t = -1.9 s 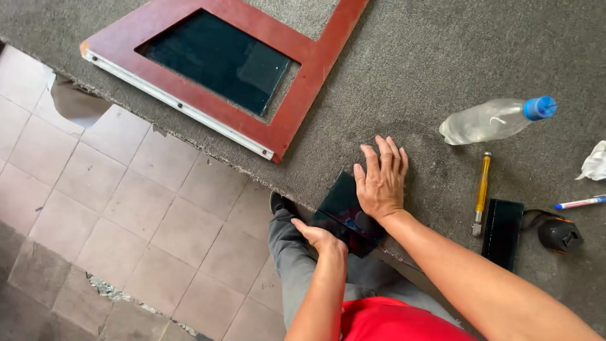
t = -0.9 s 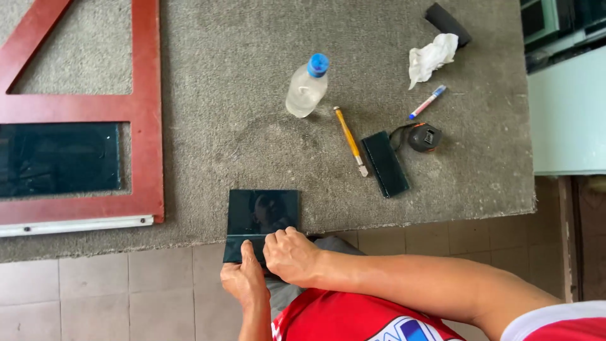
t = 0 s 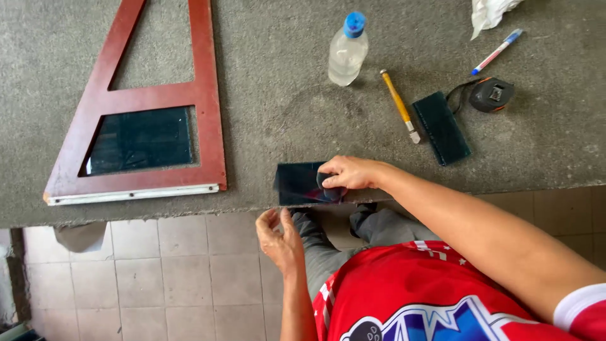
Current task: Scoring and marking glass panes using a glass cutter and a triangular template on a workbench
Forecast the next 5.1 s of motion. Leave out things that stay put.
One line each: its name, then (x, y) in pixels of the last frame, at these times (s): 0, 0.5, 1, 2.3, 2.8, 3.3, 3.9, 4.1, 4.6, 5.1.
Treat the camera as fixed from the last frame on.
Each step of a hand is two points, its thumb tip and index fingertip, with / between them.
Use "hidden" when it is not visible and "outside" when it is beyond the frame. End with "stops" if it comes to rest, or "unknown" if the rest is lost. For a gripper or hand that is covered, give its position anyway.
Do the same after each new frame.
red triangular template: (150, 98) (150, 98) (150, 98) (150, 98) (150, 99) (199, 107) (208, 112) stops
yellow glass cutter: (400, 105) (400, 105) (399, 104) (340, 143) (345, 152) (316, 175) (303, 194) (302, 192) (329, 172) (305, 144)
small dark glass pane: (305, 170) (312, 184) (311, 185) (305, 150) (302, 145) stops
long dark glass strip: (310, 187) (463, 125) (454, 128) stops
left hand: (285, 210)/(273, 212) (297, 188)/(277, 191) (297, 184)/(270, 181) (278, 148)/(271, 150) (174, 202)/(152, 171) (231, 213)/(218, 186) (232, 215)/(220, 185) (234, 215)/(220, 185) (254, 215)/(247, 161) (274, 209)/(273, 152)
right hand: (324, 188)/(323, 188) (475, 143)/(473, 137) (404, 149)/(405, 130) (330, 149)/(337, 154) (334, 156)/(340, 163) (299, 176)/(303, 187) (292, 195)/(296, 207) (292, 194)/(296, 208) (314, 156)/(306, 164) (286, 136)/(287, 133)

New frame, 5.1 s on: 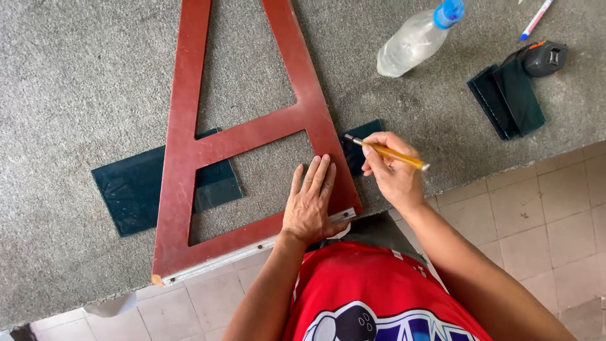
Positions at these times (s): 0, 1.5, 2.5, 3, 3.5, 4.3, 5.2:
red triangular template: (250, 134) (249, 136) (187, 158) stops
yellow glass cutter: (388, 152) (382, 219) (414, 112) (414, 112) (414, 112) (414, 112) (406, 113)
small dark glass pane: (359, 145) (359, 145) (360, 150) (372, 194) (387, 205) (407, 218) (350, 156)
left hand: (348, 224)/(335, 165) (347, 226)/(335, 165) (354, 158)/(337, 136) (368, 181)/(336, 178) (416, 154)/(415, 115) (403, 246)/(418, 186) (323, 171)/(324, 172)
right hand: (365, 148)/(363, 145) (365, 207)/(373, 213) (418, 160)/(421, 147) (465, 208)/(467, 201) (423, 222)/(400, 211) (435, 224)/(403, 221) (411, 124)/(411, 111)

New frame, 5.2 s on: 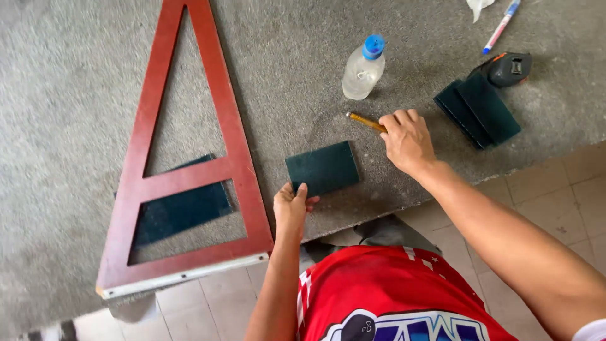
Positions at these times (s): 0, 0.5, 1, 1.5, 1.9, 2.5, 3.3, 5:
red triangular template: (186, 179) (191, 182) (237, 169) (238, 163) (241, 163) (243, 160) (247, 161) hidden
yellow glass cutter: (379, 127) (376, 163) (345, 224) (343, 220) (346, 218) (370, 173) (347, 174) hidden
left hand: (305, 185)/(307, 186) (243, 274)/(217, 247) (287, 261)/(274, 236) (291, 254)/(274, 228) (291, 253)/(273, 230) (327, 247)/(311, 191) (325, 245)/(312, 190) unknown
right hand: (385, 136)/(383, 125) (369, 171)/(368, 180) (332, 228)/(343, 235) (332, 222)/(348, 230) (333, 220)/(347, 232) (343, 171)/(340, 166) (326, 168)/(326, 165) (465, 61)/(457, 47)

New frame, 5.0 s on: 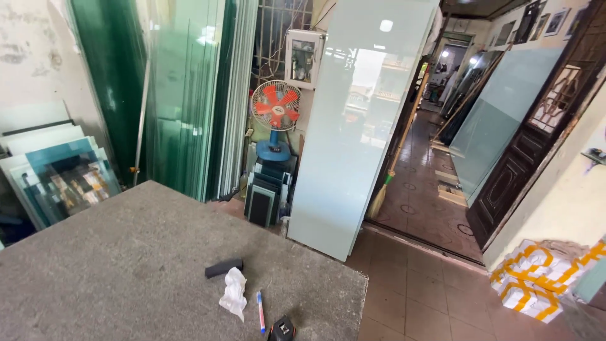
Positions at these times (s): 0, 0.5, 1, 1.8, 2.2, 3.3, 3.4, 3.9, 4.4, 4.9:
right hand: (243, 334)/(233, 329) outside outside outside outside outside outside outside outside outside

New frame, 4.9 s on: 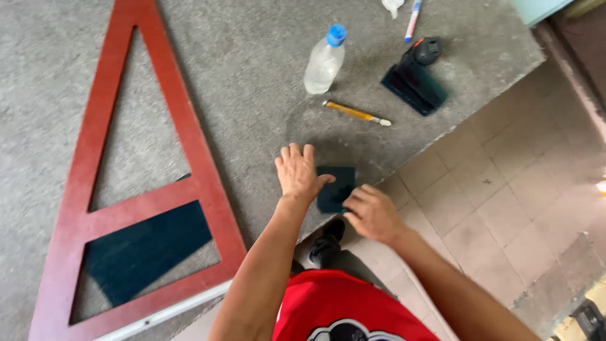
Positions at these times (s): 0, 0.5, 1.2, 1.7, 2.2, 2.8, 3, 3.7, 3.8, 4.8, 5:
red triangular template: (142, 207) (142, 207) (142, 207) (142, 207) (144, 208) (225, 180) stops
yellow glass cutter: (356, 113) (356, 113) (356, 113) (354, 115) (353, 195) (341, 203) (337, 203) (339, 201) (339, 200) (335, 160) (327, 164)
small dark glass pane: (335, 184) (334, 191) (340, 176) (308, 167) stops
short dark glass strip: (335, 205) (388, 203) (423, 83) stops
left hand: (327, 182)/(311, 158) (330, 183)/(302, 156) (355, 196)/(319, 166) (309, 198)/(284, 144) (210, 303)/(175, 283) (302, 263)/(280, 236) (300, 260)/(278, 237) (301, 257)/(277, 237) (300, 257)/(277, 236) (330, 232)/(304, 182) (329, 233)/(303, 183)
right hand: (344, 215)/(345, 208) (390, 210)/(393, 206) (425, 85)/(435, 73) (361, 124)/(357, 113) (347, 200)/(351, 204) (334, 209)/(340, 210) (333, 210)/(340, 211) (333, 209)/(342, 208) (334, 208)/(342, 208) (318, 159)/(315, 157) (314, 162)/(315, 158)

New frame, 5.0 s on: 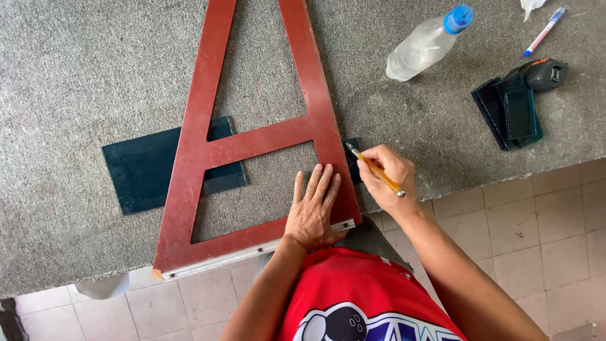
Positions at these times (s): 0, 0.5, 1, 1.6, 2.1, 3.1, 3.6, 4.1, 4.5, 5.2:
red triangular template: (259, 141) (258, 142) (257, 141) (225, 147) (159, 136) (159, 136) (159, 136) (159, 136) (159, 136) (200, 143)
yellow glass cutter: (375, 170) (364, 172) (379, 222) (419, 127) (424, 127) stops
small dark glass pane: (352, 160) (352, 160) (352, 160) (352, 160) (341, 160) (367, 213) (368, 207) (362, 215) (345, 174) (346, 177)
left hand: (345, 235)/(339, 175) (344, 235)/(340, 175) (345, 236)/(340, 175) (273, 257)/(267, 230) (287, 227)/(275, 208) (395, 174)/(401, 139) (396, 173)/(408, 143) (387, 168)/(387, 130) (254, 207)/(232, 162) (263, 264)/(244, 226)
right hand: (362, 161)/(364, 157) (352, 161)/(360, 165) (363, 205)/(374, 212) (410, 135)/(419, 123) (333, 165)/(361, 146) (392, 230)/(367, 223) (403, 214)/(372, 207) (367, 219)/(365, 220) (371, 194)/(363, 190) (363, 200)/(373, 188)

